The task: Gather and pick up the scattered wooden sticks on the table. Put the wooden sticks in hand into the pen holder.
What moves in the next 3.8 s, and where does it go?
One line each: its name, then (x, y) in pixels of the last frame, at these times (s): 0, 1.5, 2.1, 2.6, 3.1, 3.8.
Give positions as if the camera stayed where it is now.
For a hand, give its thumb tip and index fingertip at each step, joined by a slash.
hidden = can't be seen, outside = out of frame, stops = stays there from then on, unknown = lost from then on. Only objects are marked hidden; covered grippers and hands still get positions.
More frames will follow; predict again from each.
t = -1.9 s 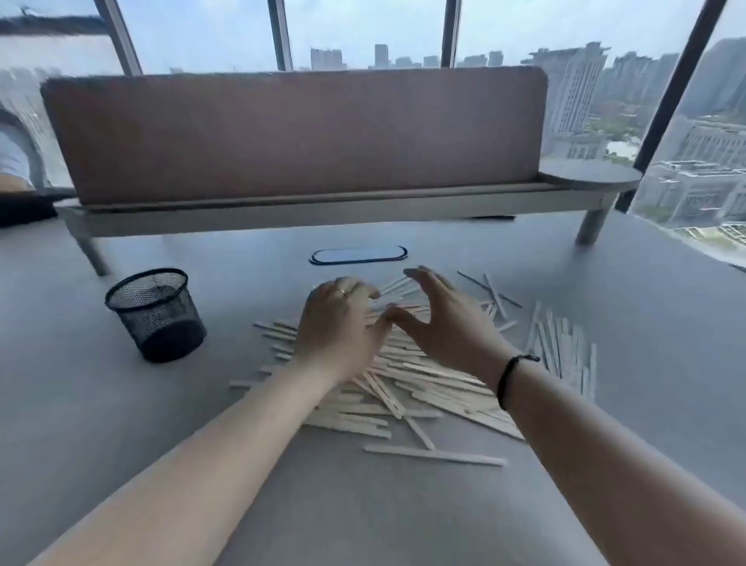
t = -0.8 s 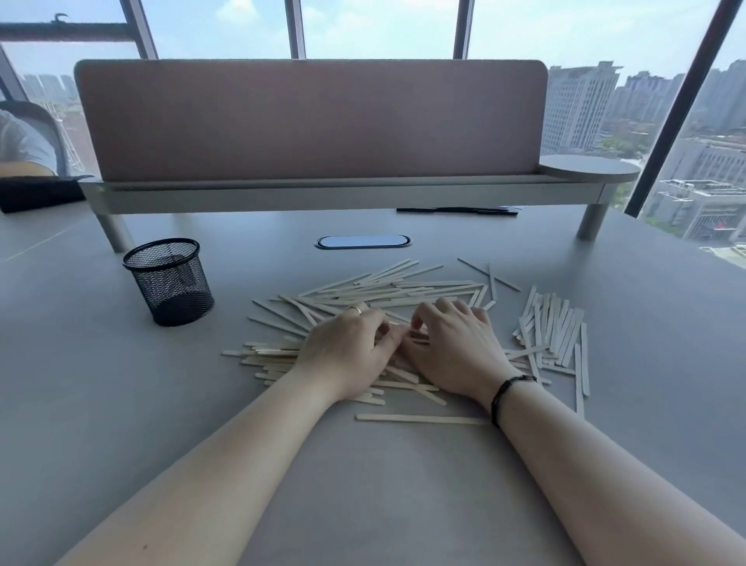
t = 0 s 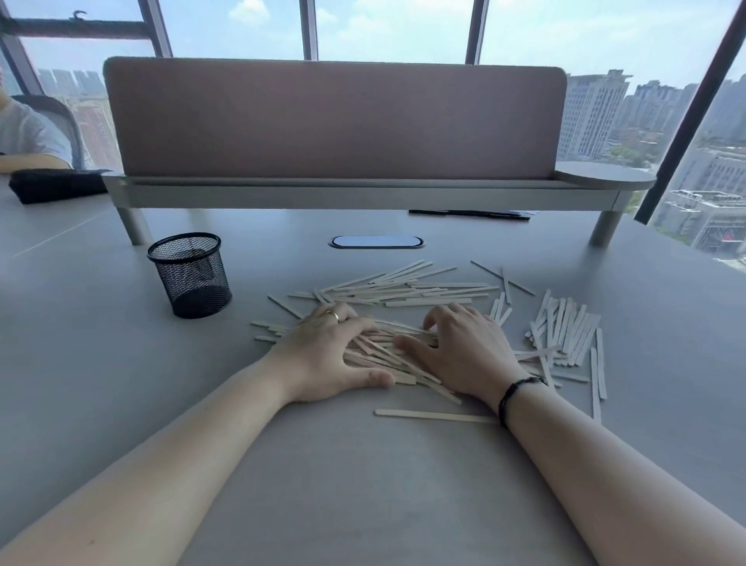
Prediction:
bunch of wooden sticks: (356, 348) (344, 344) (349, 340) (324, 212) (288, 263) (332, 281)
bunch of wooden sticks: (420, 341) (435, 338) (430, 318) (424, 290) (447, 222) (403, 249)
left hand: (393, 377)/(379, 326) (395, 358)/(350, 342) (396, 356)/(345, 342) (367, 222)/(319, 269) (329, 244)/(297, 299) (368, 285)/(346, 316)
right hand: (396, 337)/(427, 328) (391, 320)/(442, 340) (399, 295)/(448, 334) (428, 268)/(465, 314) (467, 142)/(460, 227) (387, 176)/(415, 236)

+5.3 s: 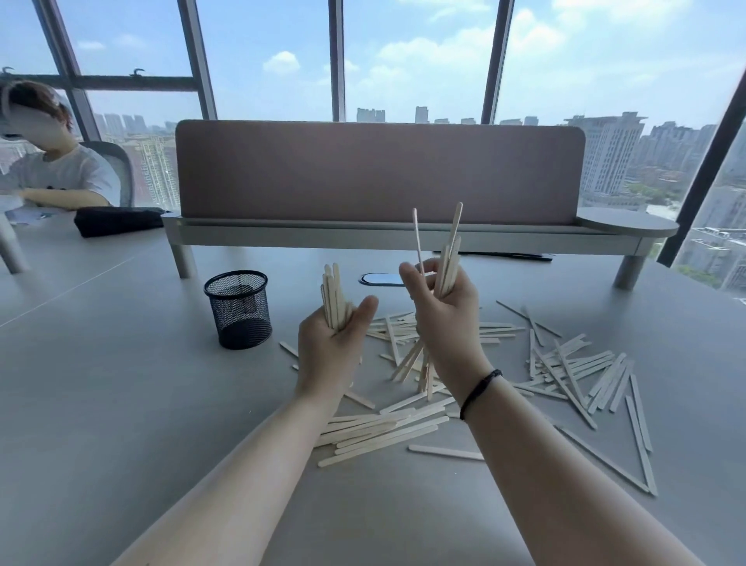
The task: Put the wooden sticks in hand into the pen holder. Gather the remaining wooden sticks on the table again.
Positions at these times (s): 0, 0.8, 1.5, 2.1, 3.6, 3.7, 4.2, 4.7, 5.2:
bunch of wooden sticks: (336, 309) (343, 325) (330, 321) (229, 321) (213, 297) (215, 297) (241, 255) (244, 293) (244, 293)
bunch of wooden sticks: (438, 294) (416, 315) (428, 334) (354, 329) hidden hidden (245, 292) (245, 292) hidden
left hand: (372, 296)/(348, 341) (371, 306)/(350, 348) (360, 297)/(336, 340) (240, 279)/(233, 315) (241, 299)/(209, 295) (246, 296)/(210, 278) (261, 302)/(248, 295) (323, 351)/(314, 340) (374, 443)/(381, 369)
right hand: (406, 265)/(419, 281) (384, 299)/(412, 330) (396, 285)/(417, 334) (326, 273)/(350, 311) (182, 287)/(208, 285) (190, 287)/(216, 289) (230, 216)/(250, 233) (290, 247)/(293, 248) (509, 355)/(519, 339)

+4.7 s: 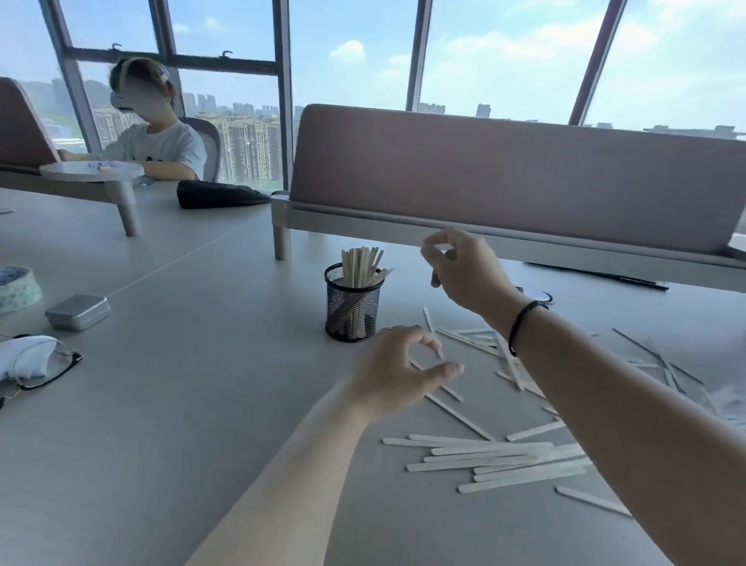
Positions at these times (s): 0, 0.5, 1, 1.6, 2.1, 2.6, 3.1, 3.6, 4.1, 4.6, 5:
left hand: (462, 365)/(440, 348) (517, 476)/(513, 392) (565, 449)/(531, 392) (574, 468)/(562, 399) (544, 430)/(492, 353) (542, 436)/(505, 361) (549, 430)/(507, 358) (547, 429)/(503, 347) (534, 419)/(496, 345) (542, 424)/(494, 339) (526, 414)/(481, 343)
right hand: (425, 247)/(423, 248) (659, 399)/(663, 380) (637, 391)/(641, 375) (655, 388)/(680, 371) (586, 424)/(592, 380) (595, 408)/(580, 375) (593, 346)/(587, 340) (506, 310)/(499, 304) (473, 306)/(475, 315) (495, 348)/(481, 354) (393, 303)/(390, 293)

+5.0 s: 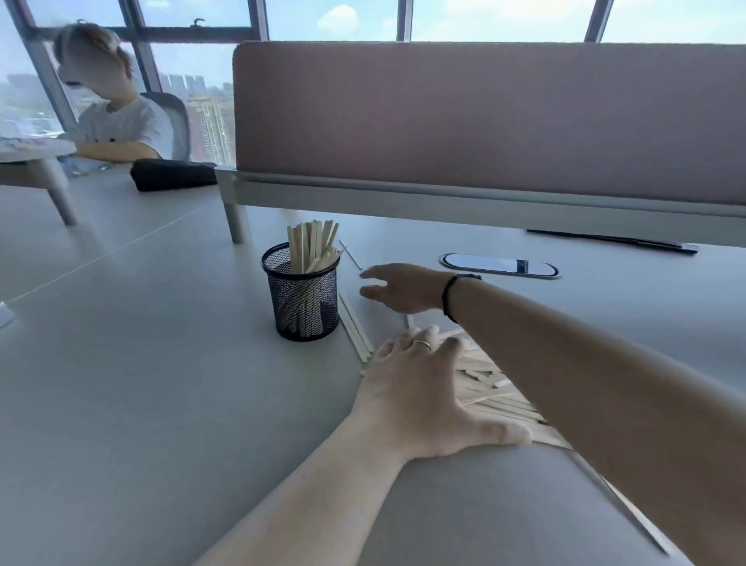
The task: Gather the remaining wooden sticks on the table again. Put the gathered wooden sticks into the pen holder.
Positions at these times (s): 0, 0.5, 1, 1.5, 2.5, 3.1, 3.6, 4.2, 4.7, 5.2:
small bunch of wooden sticks: hidden hidden hidden hidden (512, 422) (508, 421) (509, 426) (502, 416) (504, 410) (457, 320)
small bunch of wooden sticks: hidden hidden hidden hidden (602, 419) (593, 421) (594, 420) (606, 405) (612, 407) (617, 330)
bundle of wooden sticks: hidden hidden hidden (563, 481) (581, 492) (573, 487) (565, 479) (494, 441) stops
left hand: (523, 433)/(467, 335) (511, 418)/(466, 333) (522, 422)/(440, 321) (519, 429)/(448, 328) (578, 524)/(542, 390) (597, 542)/(529, 385) (591, 542)/(536, 394) (587, 483)/(504, 363) (564, 435)/(469, 413) (514, 329)/(425, 367)
right hand: (362, 289)/(361, 276) (355, 277)/(361, 292) (488, 349)/(476, 347) (601, 384)/(592, 337) (582, 480)/(570, 367) (554, 451)/(601, 417) (550, 437)/(618, 429) (592, 436)/(638, 419) (587, 440)/(631, 420) (598, 331)/(678, 372)

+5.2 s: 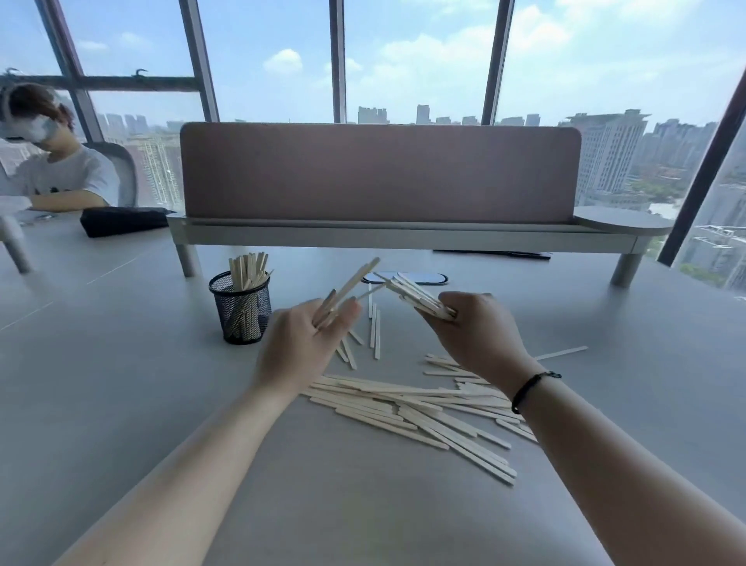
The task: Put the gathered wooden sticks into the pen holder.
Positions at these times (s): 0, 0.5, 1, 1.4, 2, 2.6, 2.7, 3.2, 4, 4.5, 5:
small bunch of wooden sticks: (330, 306) (269, 305) (273, 316) (252, 310) (257, 312) (246, 297) (248, 296) (250, 237) (250, 288) stops
small bunch of wooden sticks: (434, 306) (393, 287) (386, 323) (282, 253) (211, 281) (211, 281) (211, 281) (211, 281) (211, 281) hidden hidden
left hand: (359, 307)/(316, 339) (290, 297)/(277, 343) (291, 300)/(279, 345) (268, 287)/(251, 331) (257, 293)/(248, 332) (250, 307)/(262, 309) (254, 302)/(268, 303) (288, 306)/(272, 316) (358, 364)/(349, 339) (363, 365)/(341, 343) (365, 366)/(354, 337)
right hand: (423, 308)/(462, 325) (368, 266)/(380, 301) (358, 287)/(378, 308) (264, 193)/(280, 233) (200, 181)/(217, 212) (200, 307)/(216, 302) (209, 302)/(241, 298) (243, 179)/(263, 199) (330, 268)/(337, 276) (327, 300)/(316, 303) (347, 317)/(328, 314)

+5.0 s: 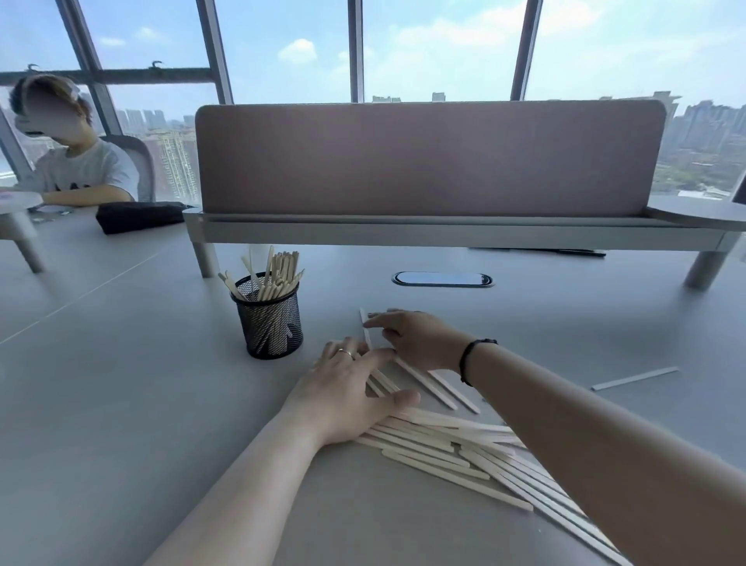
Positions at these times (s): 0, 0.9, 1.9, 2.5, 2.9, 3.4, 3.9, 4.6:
bundle of wooden sticks: (455, 443) (458, 454) (475, 442) (453, 422) (445, 425) (450, 420) (449, 412) (449, 396)
left hand: (416, 393)/(396, 354) (407, 377)/(387, 366) (438, 459)/(418, 371) (457, 441)/(434, 392) (460, 454)/(434, 402) (459, 440)/(413, 413) (462, 432)/(402, 412) (446, 410)/(391, 394)
right hand: (386, 328)/(363, 324) (416, 433)/(429, 351) (528, 526)/(486, 382) (462, 436)/(457, 398) (458, 428)/(470, 403) (450, 420)/(487, 404) (446, 411)/(499, 417) (448, 415)/(498, 395)

